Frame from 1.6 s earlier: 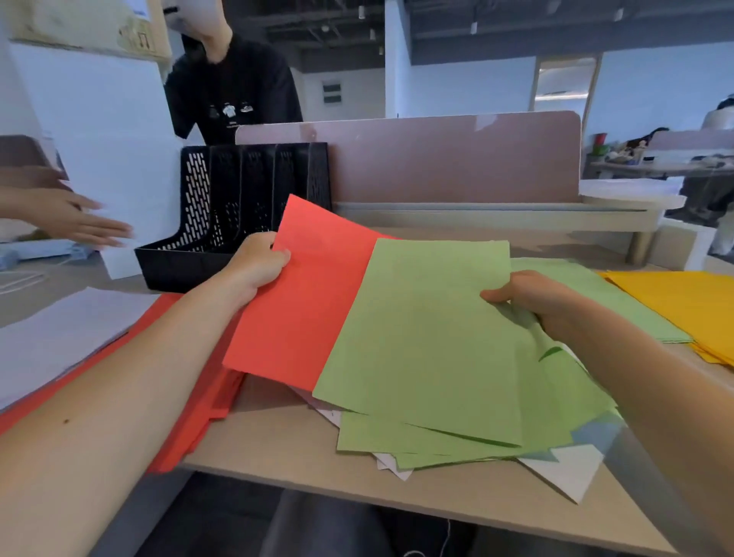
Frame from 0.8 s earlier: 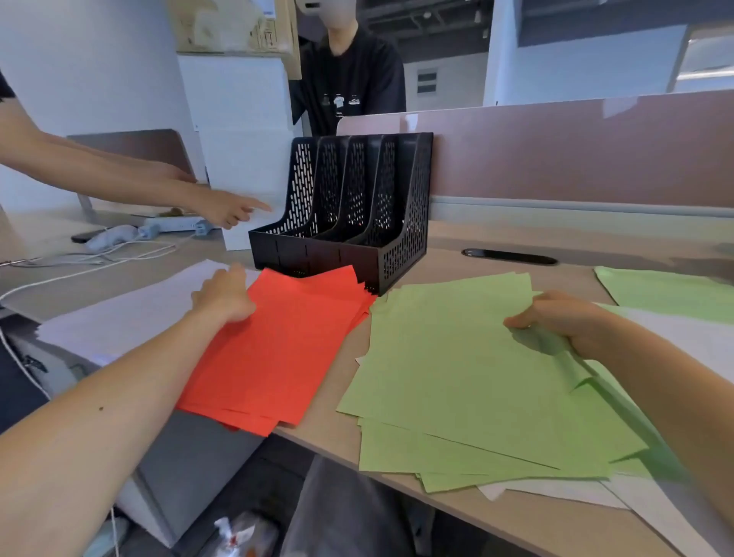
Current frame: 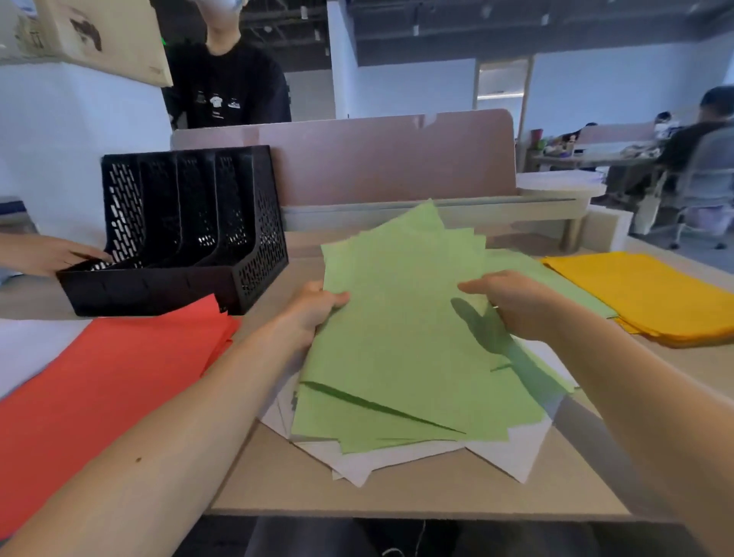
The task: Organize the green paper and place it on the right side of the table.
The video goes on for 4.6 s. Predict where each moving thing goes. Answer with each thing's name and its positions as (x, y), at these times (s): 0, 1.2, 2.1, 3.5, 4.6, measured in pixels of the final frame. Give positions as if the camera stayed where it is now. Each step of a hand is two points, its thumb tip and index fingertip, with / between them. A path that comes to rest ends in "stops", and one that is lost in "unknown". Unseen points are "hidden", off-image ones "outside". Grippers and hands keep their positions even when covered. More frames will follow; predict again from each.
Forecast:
stack of green paper: (404, 333) (411, 232) (437, 265) (559, 247) (516, 271)
left hand: (350, 301)/(354, 296) (372, 214)/(339, 185) (382, 242)/(374, 221) (463, 296)/(434, 290) (348, 321)/(333, 299)
right hand: (454, 286)/(464, 293) (457, 210)/(456, 190) (461, 245)/(462, 235) (609, 252)/(614, 252) (448, 291)/(481, 314)

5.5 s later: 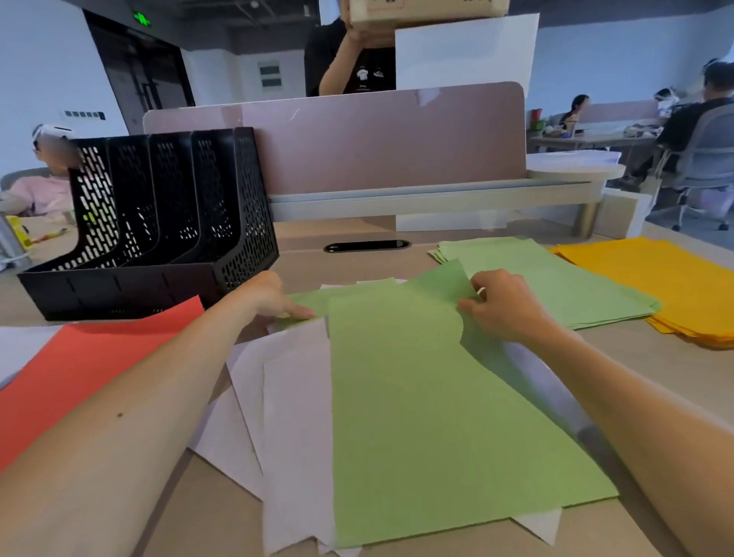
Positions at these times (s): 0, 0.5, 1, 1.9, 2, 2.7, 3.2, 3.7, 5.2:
green paper sheets: (436, 402) (414, 417) (415, 381) (437, 376) (445, 391) (482, 380) (471, 357) (433, 359) (449, 331)
green paper sheet: (315, 302) (341, 298) (319, 240) (490, 240) (494, 299) (479, 344) (464, 325) (428, 333) (447, 300)
left hand: (317, 315)/(284, 307) (318, 316)/(297, 294) (271, 218)/(273, 220) (398, 265)/(407, 266) (404, 302)/(417, 304) (397, 351)/(415, 357) (390, 308)/(391, 313) (358, 298)/(367, 277) (367, 305)/(390, 292)
right hand: (464, 301)/(471, 303) (447, 320)/(455, 325) (473, 299)/(486, 312) (495, 306)/(496, 309) (514, 297)/(512, 294) (513, 304)/(523, 304) (502, 277)/(493, 281) (520, 243)/(511, 277) (514, 247)/(501, 257)

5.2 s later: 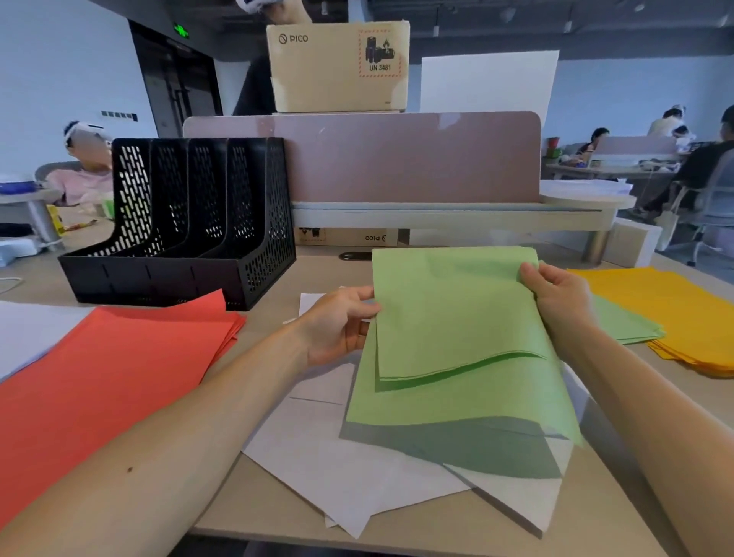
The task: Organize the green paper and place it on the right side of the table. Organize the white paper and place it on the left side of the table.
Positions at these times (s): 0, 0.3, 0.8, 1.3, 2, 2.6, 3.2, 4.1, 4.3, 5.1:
green paper sheets: (459, 333) (460, 330) (448, 336) (464, 315) (550, 250) (583, 314) stops
green paper sheet: (456, 310) (460, 300) (452, 335) (444, 328) (528, 286) (530, 300) hidden hidden hidden hidden
stack of white paper: (367, 448) (367, 448) (367, 448) (367, 448) (367, 448) (367, 448) (394, 366) (412, 334) (443, 321) (458, 337)
left hand: (380, 309)/(403, 299) (386, 303)/(406, 286) (363, 308)/(378, 302) (391, 280)/(392, 263) (475, 254)/(461, 230) (427, 335)/(417, 310) (325, 314)/(317, 319) (352, 299)/(346, 302) (362, 306)/(358, 303) (383, 275)/(384, 277)
right hand: (523, 265)/(511, 273) (524, 264)/(511, 273) (486, 292)/(508, 318) (486, 268)/(501, 299) (604, 277)/(603, 284) (539, 296)/(547, 292) (485, 306)/(505, 326) (474, 315)/(489, 320) (475, 331)/(485, 329) (473, 325)/(474, 329)

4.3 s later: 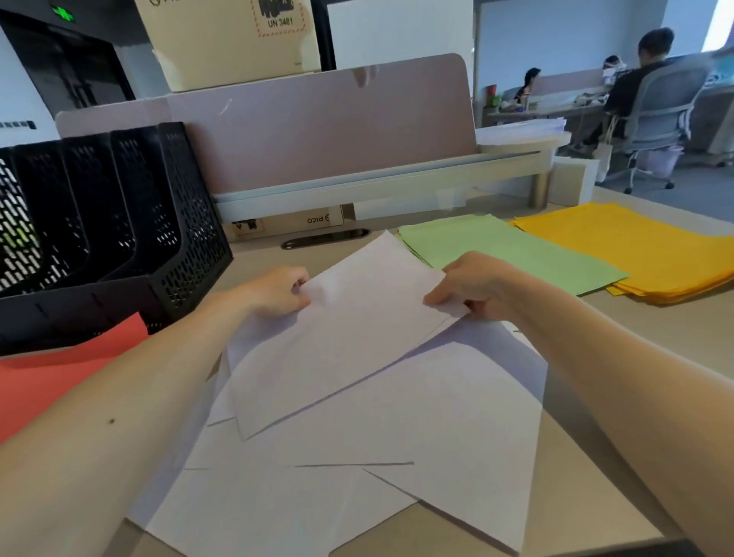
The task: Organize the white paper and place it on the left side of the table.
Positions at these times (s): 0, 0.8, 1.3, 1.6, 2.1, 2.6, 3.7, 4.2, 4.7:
stack of white paper: (350, 327) (368, 353) (371, 378) (399, 337) (338, 358) (362, 342) (424, 326) (427, 329) (425, 342)
left hand: (307, 299)/(302, 297) (316, 263)/(320, 264) (302, 292)/(299, 280) (275, 316)/(250, 323) (294, 303)/(295, 297) (283, 266)/(293, 295) (305, 353)/(275, 345) (319, 372)/(287, 340) (308, 369)/(283, 360)
right hand: (427, 304)/(437, 300) (421, 300)/(424, 304) (430, 312)/(431, 315) (449, 298)/(453, 293) (406, 303)/(411, 302) (432, 289)/(433, 282) (474, 291)/(477, 286) (473, 297)/(475, 292) (469, 300)/(470, 294)

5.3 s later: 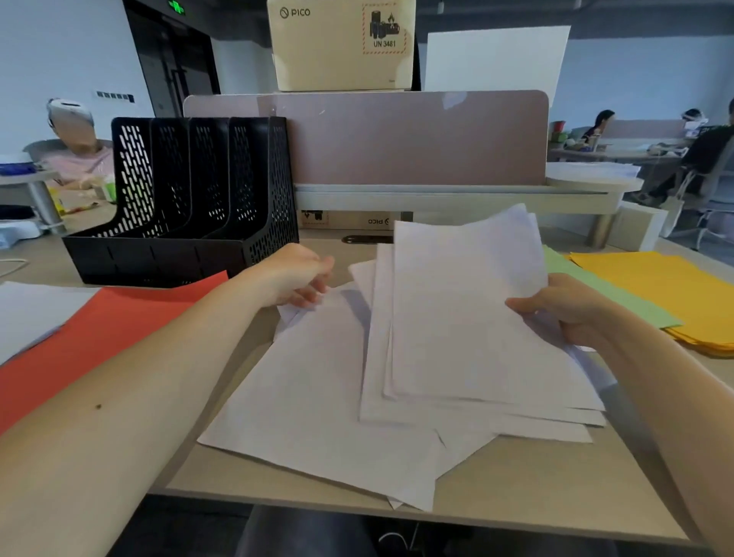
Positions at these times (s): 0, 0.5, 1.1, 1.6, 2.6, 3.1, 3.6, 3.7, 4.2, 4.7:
stack of white paper: (470, 327) (464, 334) (453, 322) (424, 324) (458, 348) (444, 355) (439, 352) (439, 350) (405, 343) (355, 344)
left hand: (336, 264)/(332, 283) (327, 335)/(308, 304) (312, 276)/(297, 281) (341, 241)/(346, 250) (305, 293)/(302, 294) (289, 320)/(308, 310) (338, 323)/(315, 303) (332, 321)/(317, 295) (287, 273)/(293, 276) (304, 314)/(300, 298)
right hand: (507, 308)/(510, 306) (505, 311)/(517, 312) (497, 310)/(496, 308) (468, 301)/(465, 297) (494, 313)/(502, 316) (488, 312)/(497, 317) (485, 314)/(493, 316) (484, 315)/(493, 315) (454, 302)/(456, 295) (434, 296)/(437, 288)

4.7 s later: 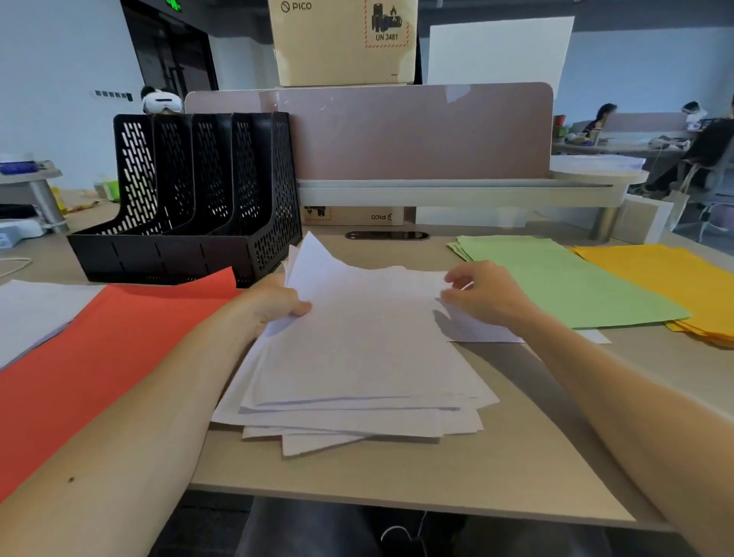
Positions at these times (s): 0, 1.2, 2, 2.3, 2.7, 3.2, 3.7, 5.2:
stack of white paper: (361, 339) (352, 338) (367, 333) (377, 273) (362, 168) (352, 194) (232, 172) outside
white paper sheet: (499, 331) (430, 263) (365, 321) (377, 261) (362, 168) (352, 193) (229, 170) outside
left hand: (310, 309)/(305, 293) (302, 306)/(314, 294) (332, 315)/(336, 289) (322, 262)/(324, 228) (314, 151)/(297, 117) (322, 208)/(308, 187) (183, 197)/(178, 185) outside
right hand: (440, 290)/(443, 282) (457, 275)/(461, 293) (423, 330)/(394, 330) (432, 245)/(433, 254) (408, 172)/(409, 157) (384, 179)/(383, 159) (273, 132)/(275, 128) (17, 318)/(43, 329)

